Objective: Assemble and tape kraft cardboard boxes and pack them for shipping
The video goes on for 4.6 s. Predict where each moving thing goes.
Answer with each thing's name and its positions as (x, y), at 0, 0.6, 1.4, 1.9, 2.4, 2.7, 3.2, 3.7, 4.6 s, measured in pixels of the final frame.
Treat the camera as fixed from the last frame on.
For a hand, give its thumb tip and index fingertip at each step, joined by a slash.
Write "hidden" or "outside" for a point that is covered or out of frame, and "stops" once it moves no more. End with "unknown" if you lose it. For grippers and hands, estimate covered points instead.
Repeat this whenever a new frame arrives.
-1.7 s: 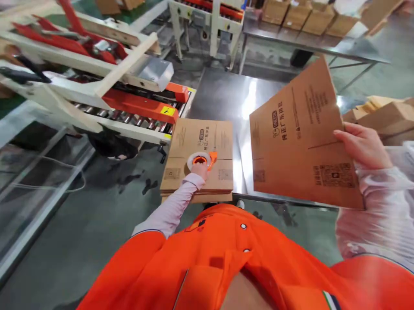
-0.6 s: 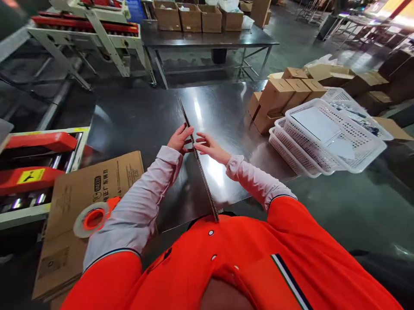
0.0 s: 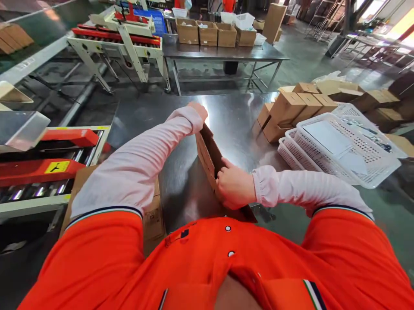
printed kraft cardboard box: (213, 168) (239, 167) (216, 147) (212, 145) (214, 153) (207, 155) (203, 155) (205, 152) (205, 152)
left hand: (211, 115)/(206, 119) (235, 137)/(236, 138) (189, 144)/(189, 139) (190, 153)/(192, 147) (193, 177)/(193, 164) (186, 174)/(187, 168) (185, 175)/(186, 173) (182, 173)/(186, 172) (134, 189)/(130, 190)
right hand: (222, 207)/(226, 200) (232, 187)/(234, 179) (190, 142)/(194, 138) (198, 143)/(203, 144) (195, 158)/(190, 148) (187, 161)/(185, 151) (187, 166)/(186, 152) (190, 174)/(183, 156) (193, 174)/(184, 156)

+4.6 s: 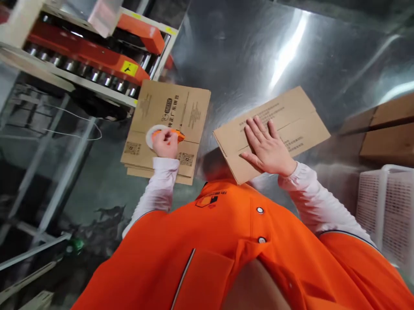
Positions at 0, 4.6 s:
orange tape dispenser with tape roll: (163, 136) (292, 105)
printed kraft cardboard box: (272, 135) (257, 141)
left hand: (179, 130)/(176, 128) (314, 101)/(305, 84)
right hand: (240, 154)/(242, 124) (234, 156)/(232, 133)

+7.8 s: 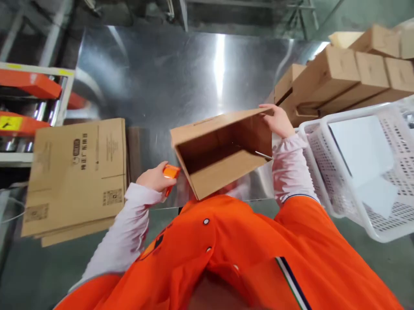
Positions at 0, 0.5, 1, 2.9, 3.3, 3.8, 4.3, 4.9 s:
orange tape dispenser with tape roll: hidden (131, 214) (60, 256) (93, 131) (91, 130) (135, 137) (116, 152) (117, 154)
printed kraft cardboard box: (223, 153) (245, 118) (266, 85) stops
printed kraft cardboard box: (78, 175) (78, 175) (68, 180) (140, 187) (152, 180) (165, 186) (171, 168) (174, 165)

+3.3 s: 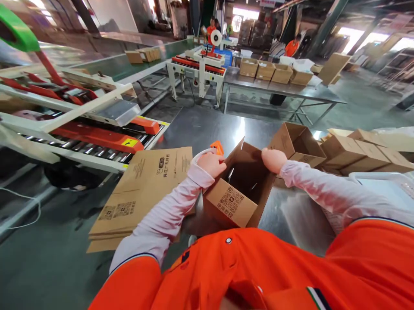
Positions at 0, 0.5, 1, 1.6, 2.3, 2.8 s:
orange tape dispenser with tape roll: (215, 151) (229, 160) (211, 167) (209, 169) hidden hidden
printed kraft cardboard box: (238, 188) (257, 189) (241, 186) (236, 188) (230, 185) (227, 189)
left hand: (223, 164)/(223, 167) (245, 185)/(237, 176) (225, 183)/(216, 181) (221, 187)/(212, 184) unknown
right hand: (260, 163)/(261, 163) (265, 208)/(256, 195) (234, 209)/(228, 181) (230, 206)/(228, 180) (230, 214)/(224, 182) (227, 210)/(222, 181)

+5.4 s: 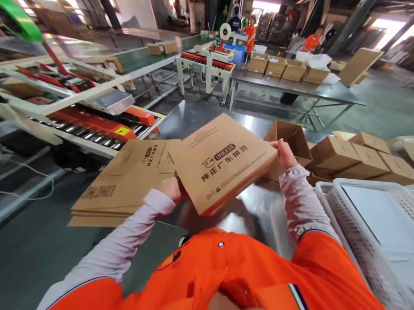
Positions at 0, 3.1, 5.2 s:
orange tape dispenser with tape roll: hidden (176, 127) (167, 149)
printed kraft cardboard box: (223, 162) (256, 139) (256, 139)
printed kraft cardboard box: (129, 177) (197, 160) (228, 187)
right hand: (279, 140)/(265, 150) (164, 202)/(185, 194) unknown

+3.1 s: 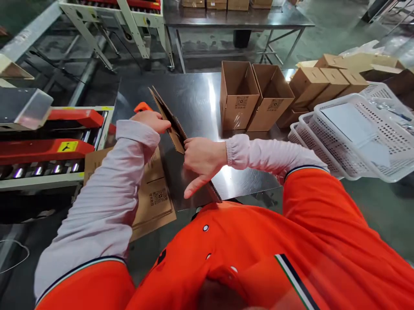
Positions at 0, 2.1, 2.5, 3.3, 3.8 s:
orange tape dispenser with tape roll: (143, 109) (150, 140) (170, 149) (160, 164) (175, 128)
printed kraft cardboard box: (181, 142) (197, 162) (214, 163) (210, 157) (211, 158)
left hand: (170, 115)/(160, 126) (180, 145)/(184, 138) (198, 163)/(195, 163) (179, 185)/(179, 183) (182, 143)/(150, 110)

